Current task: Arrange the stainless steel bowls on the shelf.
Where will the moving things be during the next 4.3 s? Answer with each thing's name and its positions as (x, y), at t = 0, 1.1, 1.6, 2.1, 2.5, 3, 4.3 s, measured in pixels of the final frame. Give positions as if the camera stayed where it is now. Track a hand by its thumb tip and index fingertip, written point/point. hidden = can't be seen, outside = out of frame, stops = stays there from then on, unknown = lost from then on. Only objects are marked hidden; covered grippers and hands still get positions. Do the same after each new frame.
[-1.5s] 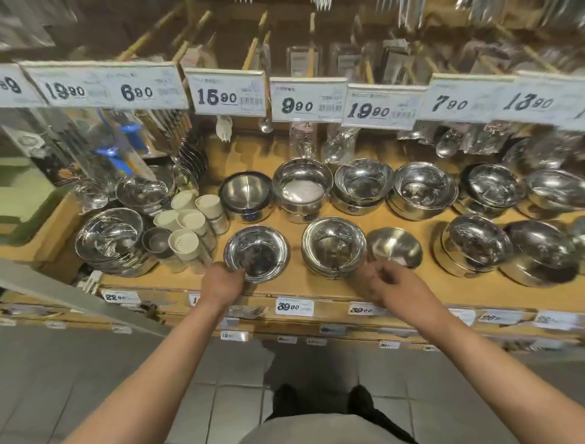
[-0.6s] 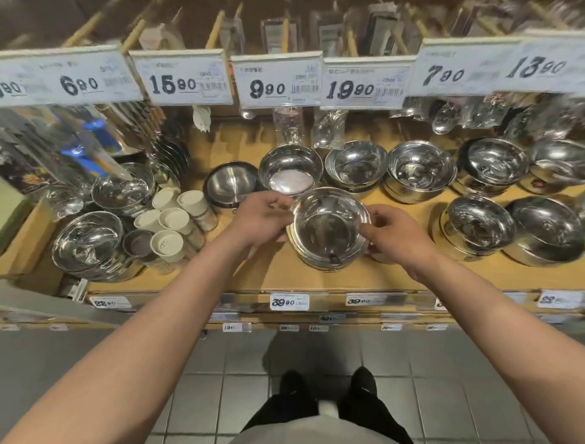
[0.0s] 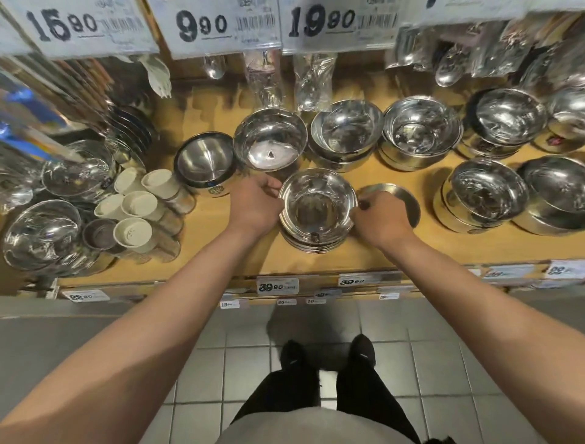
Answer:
left hand: (277, 204)/(283, 193) (282, 213)/(284, 199) (284, 212)/(283, 197) (281, 208)/(283, 193) (283, 213)/(286, 197) (281, 209)/(285, 202) (282, 205)/(278, 214)
right hand: (351, 204)/(356, 220) (351, 201)/(348, 197) (353, 202)/(345, 204) (352, 207)/(346, 210) (350, 206)/(343, 203) (354, 202)/(354, 204) (353, 206)/(352, 215)

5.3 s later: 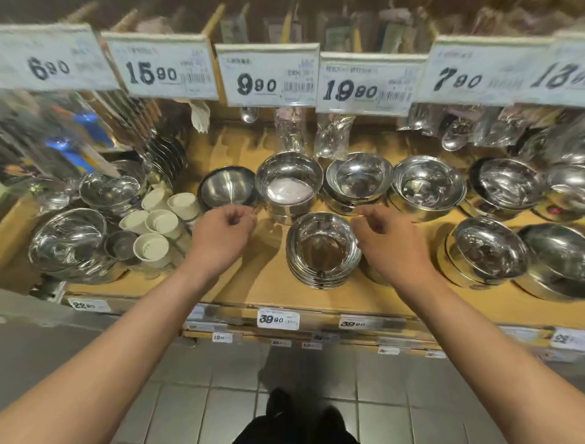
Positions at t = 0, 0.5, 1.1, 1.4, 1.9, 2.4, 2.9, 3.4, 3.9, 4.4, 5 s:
large straight-sided steel bowl: (289, 182) (289, 182) (292, 184) (303, 176) (344, 241) (308, 278) (230, 274) (231, 273) (236, 270) (237, 264) (237, 260)
left hand: (252, 213)/(258, 224) (229, 236)/(237, 234) (236, 213)/(240, 209) (247, 202)/(255, 199) (309, 250)/(307, 244) (272, 258)/(273, 259) (192, 282)/(189, 277) (204, 288)/(203, 265) (211, 282)/(208, 260) (225, 294)/(224, 288) (228, 291)/(229, 288)
right hand: (359, 218)/(354, 208) (340, 210)/(337, 207) (312, 191)/(324, 179) (333, 184)/(334, 173) (382, 254)/(391, 237) (346, 290)/(348, 269) (252, 291)/(256, 288) (253, 279)/(253, 275) (249, 290)/(258, 272) (246, 285)/(269, 274) (243, 284)/(258, 274)

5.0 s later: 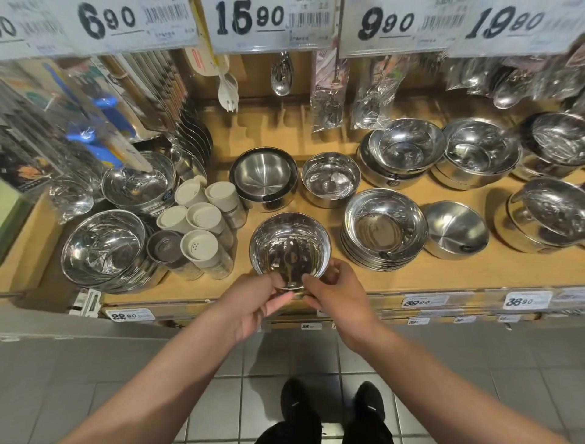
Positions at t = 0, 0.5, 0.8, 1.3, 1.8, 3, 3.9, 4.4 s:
large straight-sided steel bowl: (290, 250) (292, 239) (284, 235) stops
wide-rimmed steel bowl: outside outside outside outside outside outside outside (436, 207)
left hand: (285, 284)/(286, 281) (282, 269)/(287, 269) (289, 272)/(296, 281) (369, 255)/(373, 262) (513, 244)/(497, 245) (552, 242)/(558, 237) outside (457, 235)/(457, 236)
right hand: (301, 275)/(313, 262) (318, 277)/(325, 264) (372, 289)/(373, 283) (496, 282)/(490, 282) outside outside outside outside

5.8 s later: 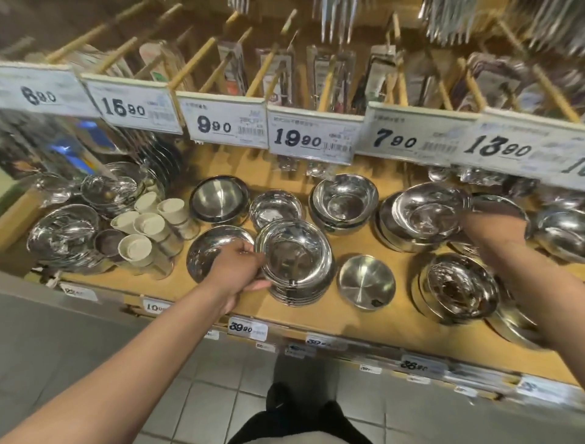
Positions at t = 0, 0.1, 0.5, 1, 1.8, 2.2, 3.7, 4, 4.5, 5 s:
wide-rimmed steel bowl: (293, 253) (299, 256) (302, 259) (291, 260) (274, 260) hidden hidden hidden hidden hidden
wide-rimmed steel bowl: (431, 211) (434, 209) (397, 232) (352, 241) (321, 250) (310, 248) (300, 257) stops
wide-rimmed steel bowl: (345, 198) (345, 198) (345, 198) (345, 198) (345, 198) (345, 198) (345, 198) (344, 198) (356, 220) (384, 231)
left hand: (268, 262)/(262, 257) (271, 264)/(265, 259) (276, 261)/(265, 259) (265, 258)/(266, 259) (267, 256)/(269, 247) (267, 259)/(269, 250) (250, 243)/(251, 245) (223, 269)/(230, 260) (248, 267)/(255, 260) (256, 258)/(266, 255)
right hand: (446, 210)/(454, 215) (457, 213)/(466, 215) (425, 246)/(421, 233) (377, 261)/(376, 248) (342, 268)/(341, 255) (330, 266)/(337, 252) (369, 211)/(377, 217) (365, 202)/(372, 210) (379, 231)/(382, 230) (404, 252)/(402, 248)

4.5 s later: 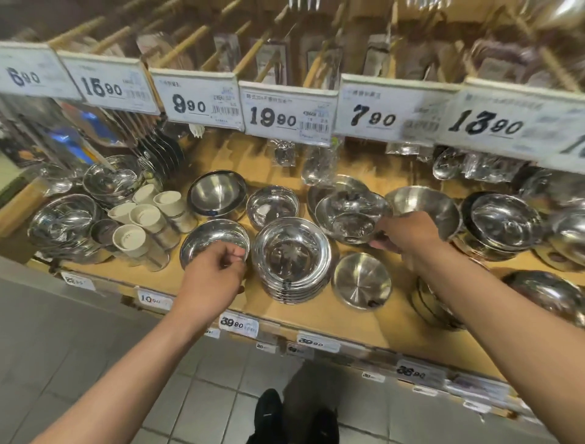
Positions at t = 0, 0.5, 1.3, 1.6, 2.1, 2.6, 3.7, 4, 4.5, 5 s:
wide-rimmed steel bowl: (353, 216) (378, 226) (293, 239) (289, 245) (291, 250) stops
left hand: (237, 259)/(244, 252) (245, 250)/(255, 247) (254, 237)/(255, 240) (256, 241)/(258, 237) (260, 237)/(264, 234) (264, 237)/(265, 240) (234, 234)/(242, 228) (247, 212)/(253, 207) (259, 214)/(255, 200) (264, 210)/(254, 195)
right hand: (377, 228)/(379, 227) (400, 249)/(397, 245) (319, 245)/(318, 243) (328, 250)/(320, 250) (328, 257)/(322, 252) (330, 255)/(325, 248) (372, 296)/(392, 301) (369, 305)/(380, 297) (368, 295)/(372, 294) (387, 300)/(388, 304)

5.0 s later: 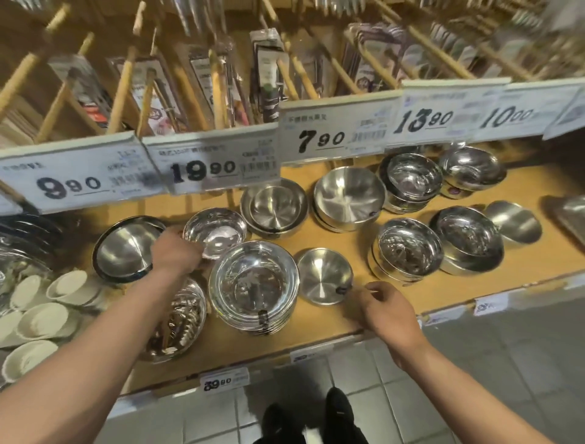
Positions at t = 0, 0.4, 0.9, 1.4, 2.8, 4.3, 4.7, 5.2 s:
small straight-sided steel bowl: (215, 233) (197, 224) (271, 235) (480, 236) (377, 268) (424, 254) (424, 260) (424, 260)
small straight-sided steel bowl: (467, 235) (467, 235) (467, 235) hidden (466, 230) (439, 213) (421, 223) (420, 226)
left hand: (201, 247)/(181, 233) (172, 236)/(165, 237) (238, 240)/(241, 217) (451, 233)/(452, 219) (355, 303)/(336, 287) (383, 241)/(383, 239) (394, 234)/(385, 238) (385, 235)/(377, 237)
right hand: (358, 286)/(361, 289) (367, 284)/(365, 281) (413, 275)/(403, 277) (552, 227)/(529, 228) (485, 226)/(486, 223) (460, 216)/(470, 208) (444, 225)/(471, 222) (442, 231)/(468, 233)

